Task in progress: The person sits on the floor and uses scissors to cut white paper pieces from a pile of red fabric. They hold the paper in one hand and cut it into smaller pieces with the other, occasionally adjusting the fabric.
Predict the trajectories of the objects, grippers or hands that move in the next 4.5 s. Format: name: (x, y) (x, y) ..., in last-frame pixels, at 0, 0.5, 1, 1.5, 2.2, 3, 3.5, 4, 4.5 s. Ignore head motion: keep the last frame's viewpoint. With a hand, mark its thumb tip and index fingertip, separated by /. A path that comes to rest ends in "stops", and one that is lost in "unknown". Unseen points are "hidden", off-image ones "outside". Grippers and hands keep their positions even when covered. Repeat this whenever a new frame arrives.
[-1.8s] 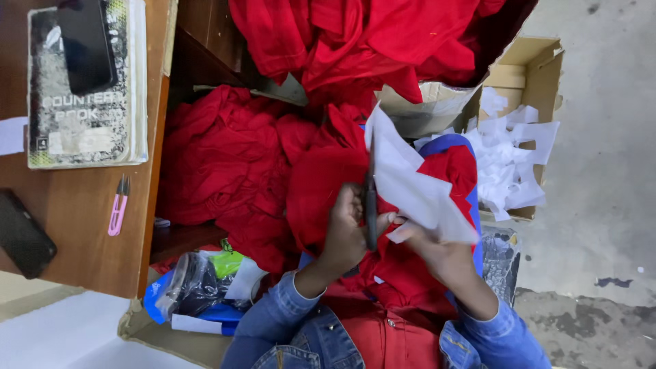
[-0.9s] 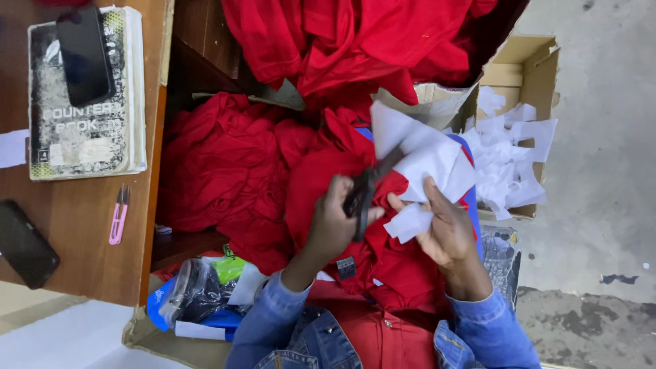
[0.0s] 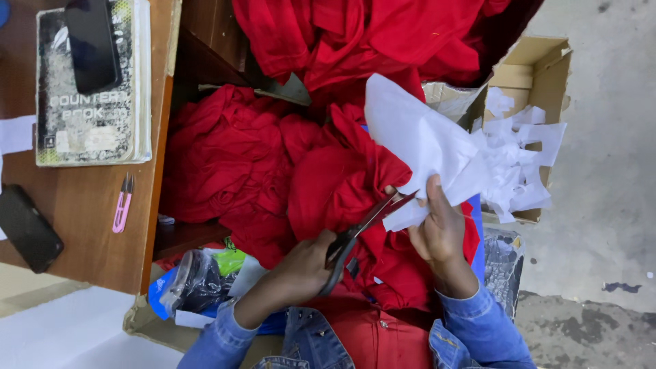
black-handled scissors: (354, 232) (365, 216) (354, 222) (332, 236) (339, 242) (343, 239) (326, 231) (328, 250) (335, 250)
red polo shirt: (343, 190) (339, 184) (334, 185) (335, 185) (330, 188) (334, 189) (334, 189) (327, 193) (328, 194)
white backing paper: (425, 149) (426, 169) (426, 181) (433, 189) (427, 210) (428, 232) (410, 230) (425, 235) (410, 240)
left hand: (342, 267)/(338, 262) (339, 256)/(335, 223) (315, 259)/(312, 237) (315, 256)/(301, 249) (304, 279)/(303, 270) (306, 271)/(309, 254) (285, 246)/(287, 234) (286, 281)/(292, 266) (311, 281)/(303, 273)
right hand: (438, 179)/(415, 165) (413, 212)/(407, 207) (427, 218)/(415, 204) (435, 195)/(428, 186) (406, 237)/(414, 228) (407, 243)/(401, 235) (400, 236)/(393, 216) (411, 214)/(412, 202) (391, 219)/(391, 201)

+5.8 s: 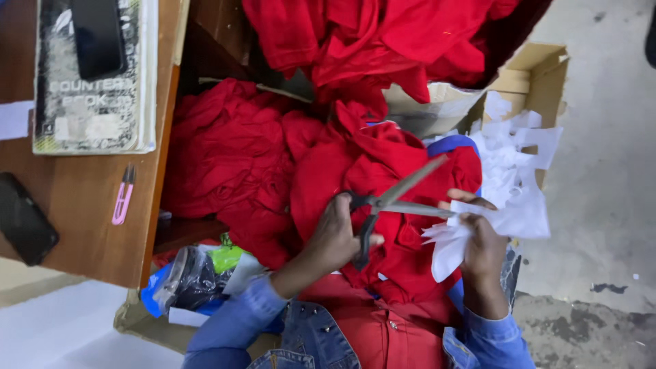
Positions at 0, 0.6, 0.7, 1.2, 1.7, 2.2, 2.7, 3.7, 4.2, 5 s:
black-handled scissors: (378, 204) (86, 193) (180, 155) (252, 160) (324, 166) (328, 163) (282, 189) (337, 166) (392, 209) (371, 166)
red polo shirt: (348, 184) (151, 152) (196, 156) (247, 145) (244, 153) stops
red polo shirt: hidden (378, 206) (378, 206) (378, 206) (378, 206) (397, 204) (388, 198) (385, 209) (364, 197) (390, 225)
white backing paper: (477, 228) (447, 215) (425, 217) (448, 210) (512, 168) (514, 165) hidden hidden hidden hidden
white backing paper: hidden (385, 258) (385, 258) (385, 258) (385, 258) (370, 237) (376, 253) (419, 201) (432, 179) (420, 196)
left hand: (380, 242)/(354, 199) (110, 181)/(75, 181) (200, 178)/(173, 165) (258, 174)/(235, 166) (336, 204)/(325, 194) (356, 203)/(346, 189) (340, 231)/(338, 207) (368, 214)/(355, 194) (407, 234)/(397, 215) (384, 205)/(371, 183)
right hand: (462, 217)/(461, 200) (422, 211)/(411, 197) (405, 212)/(395, 197) (438, 202)/(433, 188) (548, 150)/(526, 146) (403, 232)/(383, 220) (425, 240)/(384, 219) (459, 184)/(455, 182) (466, 186)/(465, 175) (490, 212)/(502, 221)

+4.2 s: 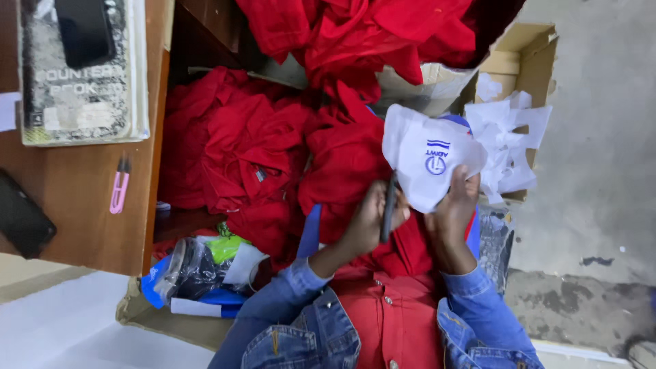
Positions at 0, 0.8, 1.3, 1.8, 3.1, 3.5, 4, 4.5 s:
black-handled scissors: (392, 190) (370, 147) (378, 164) (362, 228) (394, 219) (401, 206) (410, 188) (395, 106)
red polo shirt: (364, 179) (390, 206) (382, 184) (379, 183) (380, 166) (375, 164) (378, 161) (414, 183)
white backing paper: (430, 159) (420, 177) (429, 190) (440, 173) (448, 180) (448, 189) (448, 190) (506, 141)
left hand: (407, 214)/(397, 195) (385, 185)/(371, 164) (406, 204)/(398, 181) (365, 252)/(360, 241) (383, 254)/(372, 242) (387, 246)/(377, 233) (393, 233)/(383, 223) (384, 135)/(376, 123)
right hand: (465, 162)/(463, 152) (489, 186)/(501, 195) (420, 198)/(416, 203) (445, 169)/(437, 167) (443, 190)/(439, 176) (434, 196)/(435, 195) (438, 195)/(431, 199) (499, 139)/(488, 140)

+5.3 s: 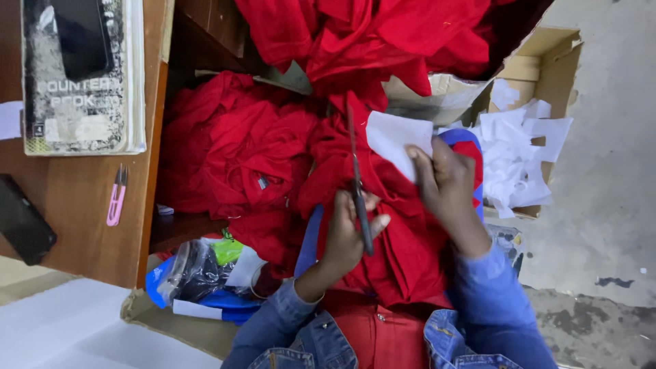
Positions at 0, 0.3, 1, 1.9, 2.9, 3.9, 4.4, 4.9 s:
black-handled scissors: (358, 184) (390, 146) (379, 168) (347, 263) (361, 256) (341, 248) (346, 265) (367, 260)
red polo shirt: (384, 205) (391, 211) (387, 210) (370, 197) (350, 186) (358, 187) (366, 188) (367, 189)
white backing paper piece: (400, 141) (449, 173) (443, 173) (426, 156) (405, 198) (408, 230) (428, 234) (417, 259)
left hand: (388, 217)/(364, 197) (413, 198)/(403, 177) (388, 197)/(376, 176) (330, 297)/(324, 292) (348, 297)/(339, 282) (300, 248)/(299, 241) (315, 293)/(314, 277) (342, 298)/(337, 281)
right hand: (411, 150)/(417, 166) (457, 166)/(450, 176) (446, 194)/(444, 199) (424, 180)/(418, 171) (392, 235)/(401, 256) (449, 183)/(395, 208) (415, 226)/(410, 218) (402, 253)/(407, 229)

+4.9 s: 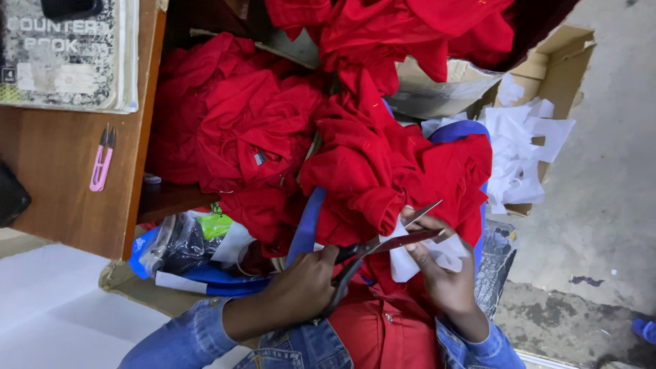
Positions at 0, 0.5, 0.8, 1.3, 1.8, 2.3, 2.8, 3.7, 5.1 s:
black-handled scissors: (369, 247) (352, 175) (356, 172) (380, 130) (364, 227) (381, 201) (383, 192) (229, 90) (272, 107)
red polo shirt: (379, 174) (397, 199) (398, 201) (382, 185) (377, 169) (369, 165) (367, 163) (334, 151) (323, 146)
white backing paper piece: (425, 251) (478, 208) (418, 181) (404, 215) (430, 197) (399, 214) (402, 222) hidden hidden
left hand: (341, 284)/(336, 266) (356, 213)/(351, 198) (362, 207)/(357, 192) (378, 168)/(375, 149) (352, 258)/(339, 248) (364, 246)/(351, 227) (352, 232)/(354, 207) (282, 122)/(256, 95) (294, 142)/(258, 123)
right hand: (411, 244)/(418, 220) (461, 207)/(459, 202) (410, 184)/(394, 152) (412, 180)/(407, 187) (446, 165)/(437, 163) (421, 190)/(423, 196) (408, 192)/(405, 189) (356, 229)/(361, 155) (378, 209)/(390, 167)

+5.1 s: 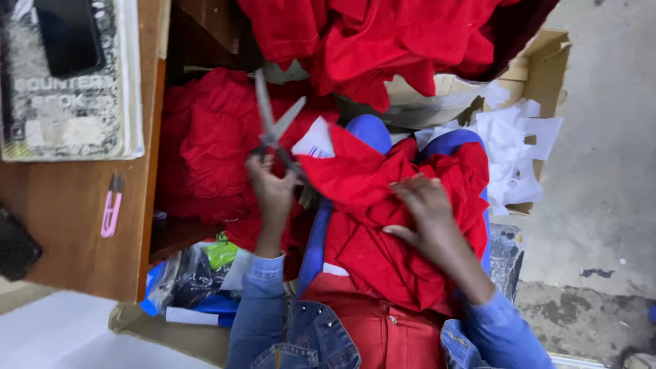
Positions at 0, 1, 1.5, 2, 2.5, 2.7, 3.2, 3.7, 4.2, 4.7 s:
black-handled scissors: (271, 138) (301, 193) (344, 166) (397, 199) (340, 153) (329, 152) (353, 163) (376, 150) (342, 155) (361, 144)
red polo shirt: (323, 169) (247, 151) stops
red polo shirt: (405, 241) (432, 234) (435, 237) (431, 232) (418, 234) (407, 247) (411, 248) (424, 233) (425, 252) (424, 241)
white backing paper: hidden (370, 263) (375, 255) (380, 248) (385, 242) (416, 178) (418, 201) (398, 232) (415, 206) (431, 180)
left hand: (294, 169)/(259, 154) (365, 200)/(352, 201) (400, 205)/(396, 187) (437, 251)/(386, 203) (362, 206)/(354, 188) (355, 183)/(340, 174) (374, 191)/(362, 182) (394, 200)/(384, 181) (368, 208)/(361, 192) (399, 202)/(399, 187)
right hand: (384, 228)/(391, 187) (364, 243)/(360, 246) (386, 231)/(372, 220) (414, 232)/(403, 229) (418, 259)/(412, 265) (448, 197)/(445, 175) (464, 206)/(450, 193) (422, 250)/(422, 218) (429, 237)/(480, 205) (431, 209)/(431, 220)

